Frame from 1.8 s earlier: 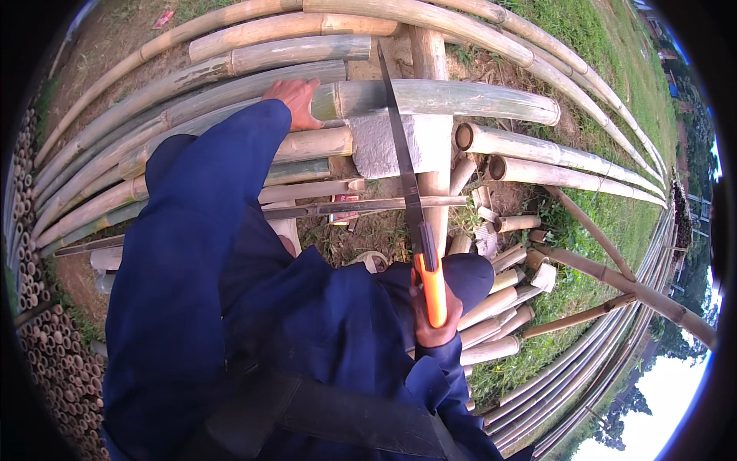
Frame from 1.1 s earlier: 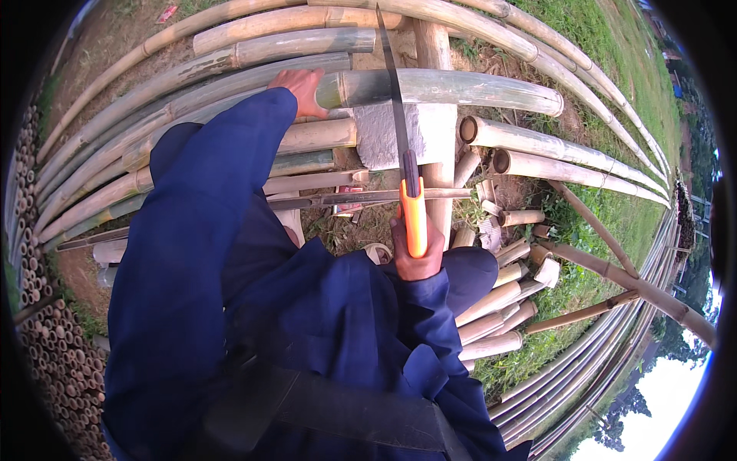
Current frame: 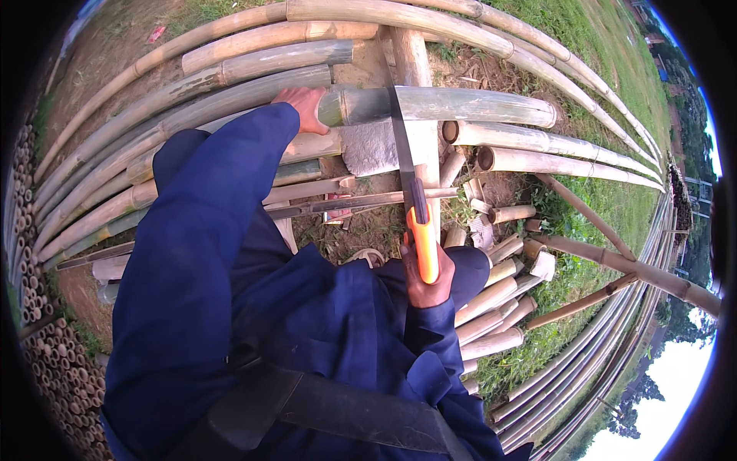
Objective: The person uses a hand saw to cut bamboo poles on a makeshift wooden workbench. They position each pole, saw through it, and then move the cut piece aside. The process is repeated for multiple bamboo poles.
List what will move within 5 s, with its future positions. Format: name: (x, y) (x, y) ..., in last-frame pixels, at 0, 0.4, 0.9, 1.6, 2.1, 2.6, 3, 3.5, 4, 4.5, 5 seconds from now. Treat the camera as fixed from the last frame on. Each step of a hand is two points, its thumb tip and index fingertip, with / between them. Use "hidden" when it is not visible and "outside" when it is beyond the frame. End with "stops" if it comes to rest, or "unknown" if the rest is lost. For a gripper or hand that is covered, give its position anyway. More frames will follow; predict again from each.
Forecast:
hand saw with orange handle: (409, 175) (408, 149) (406, 168) (408, 162) (406, 137) (418, 195) (421, 204) (421, 200) (409, 160) (408, 150) (406, 157)
right hand: (404, 255)/(410, 246) (403, 223)/(409, 226) (406, 244)/(413, 238) (412, 239)/(416, 233) (406, 211)/(413, 195) (414, 274)/(426, 262) (424, 291)/(431, 277) (421, 279)/(427, 270) (408, 238)/(413, 240) (406, 227)/(412, 234) (405, 232)/(410, 237)

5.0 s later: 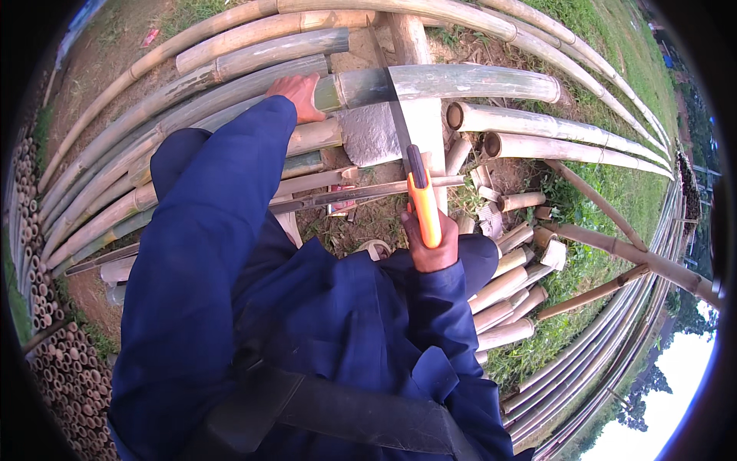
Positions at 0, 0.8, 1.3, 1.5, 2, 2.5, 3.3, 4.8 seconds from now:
hand saw with orange handle: (407, 142) (409, 144) (407, 144) (423, 203) (403, 142) (405, 175) (405, 156) (418, 199)
right hand: (407, 220)/(414, 225) (409, 229)/(414, 223) (408, 222)/(413, 221) (429, 282)/(436, 260) (397, 222)/(403, 223) (407, 261)/(414, 256) (403, 237)/(409, 236) (423, 278)/(430, 253)

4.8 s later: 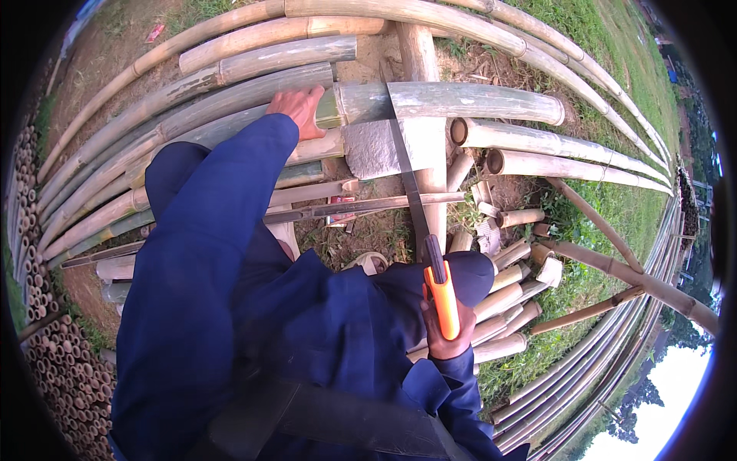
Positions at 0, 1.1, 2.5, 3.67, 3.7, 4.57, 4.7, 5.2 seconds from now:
hand saw with orange handle: (419, 217) (401, 174) (404, 182) (398, 155) (397, 156) (419, 195) (425, 211) (431, 252)
short thick green bamboo pole: (355, 103) (350, 105) (350, 103) (352, 107) (352, 106) (347, 113) (347, 113) (347, 120)
right hand: (420, 295)/(429, 272) (397, 255)/(403, 257) (404, 260)/(409, 254) (389, 224)/(398, 223) (389, 225)/(397, 225) (430, 283)/(444, 269) (432, 310)/(446, 287) (434, 366)/(454, 339)

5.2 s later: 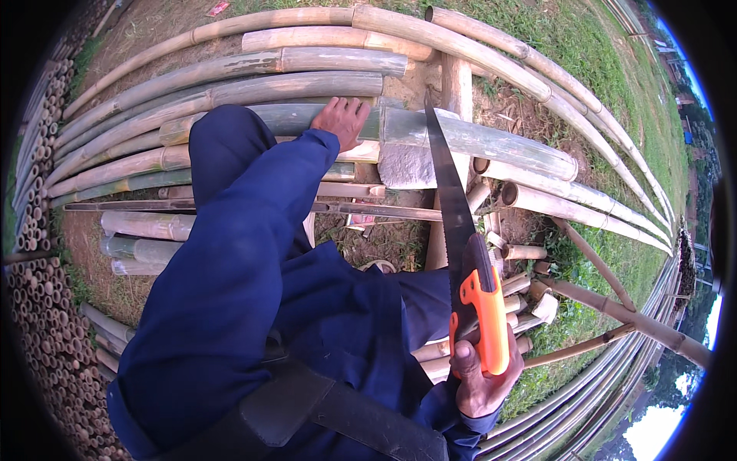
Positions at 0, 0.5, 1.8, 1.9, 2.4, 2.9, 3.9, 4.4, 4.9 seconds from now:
hand saw with orange handle: (462, 236) (476, 252) (643, 257) (599, 260) (582, 206) (550, 198) (520, 187) (529, 203) (522, 205)
short thick green bamboo pole: (393, 124) (392, 128) (397, 139) (387, 139) stops
left hand: (357, 138)/(362, 105) (362, 142)/(364, 104) (368, 142)/(356, 103) (361, 138)/(350, 102) (259, 196)/(236, 150) (279, 168)/(250, 124) (268, 156)/(263, 112) (269, 179)/(247, 129) (271, 99)/(244, 65)
right hand: (456, 339)/(470, 325) (491, 357)/(504, 331) (622, 426)/(632, 386) (609, 422)/(620, 388) (598, 345)/(607, 315) (557, 305)/(549, 301) (536, 279)/(515, 283) (541, 292)/(523, 294) (535, 299)/(521, 304)

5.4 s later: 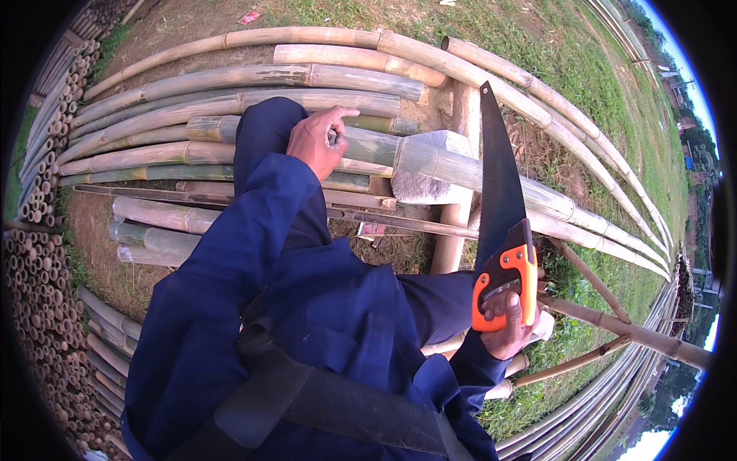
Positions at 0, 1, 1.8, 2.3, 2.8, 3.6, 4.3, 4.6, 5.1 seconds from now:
hand saw with orange handle: (503, 213) (496, 223) (497, 233) (472, 230) (491, 202) (497, 216) (545, 300) (547, 293) (515, 311)
left hand: (337, 136)/(353, 115) (357, 139)/(368, 128) (367, 150)/(370, 126) (368, 167)/(374, 125) (369, 173)/(376, 125) (378, 162)/(382, 112) (299, 144)/(301, 118) (307, 124)/(307, 120) (333, 129)/(341, 109)
right hand: (518, 294)/(506, 295) (506, 309)/(491, 312) (507, 319)/(491, 321) (472, 308)/(465, 310) (493, 282)/(486, 285) (494, 303)/(486, 297) (501, 407)/(485, 400) (492, 417)/(476, 404) (465, 424)/(466, 412)

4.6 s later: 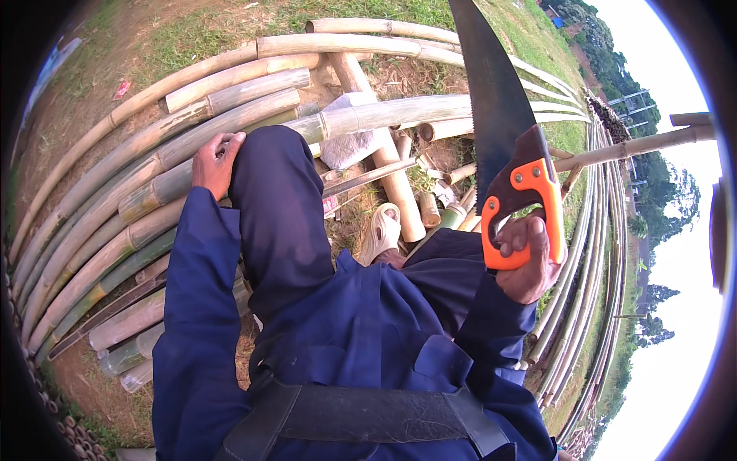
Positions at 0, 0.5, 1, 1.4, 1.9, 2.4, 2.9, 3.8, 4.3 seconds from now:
hand saw with orange handle: (507, 127) (495, 154) (417, 152) (408, 144) (402, 150) (392, 151) (400, 166) (386, 130) (380, 138)
short thick green bamboo pole: (330, 123) (330, 123) (328, 121) (335, 107) stops
left hand: (241, 136)/(234, 137) (251, 141)/(250, 121) (252, 142)/(252, 127) (247, 133)/(249, 105) (243, 135)/(249, 98) (242, 139)/(246, 101) (241, 139)/(245, 102) stops
right hand: (539, 218)/(521, 226) (527, 244)/(518, 244) (446, 203)/(441, 198) (426, 187)/(425, 187) (423, 202)/(421, 201) (407, 188)/(407, 192) (422, 208)/(418, 206) (393, 166)/(395, 171) (386, 179)/(387, 180)

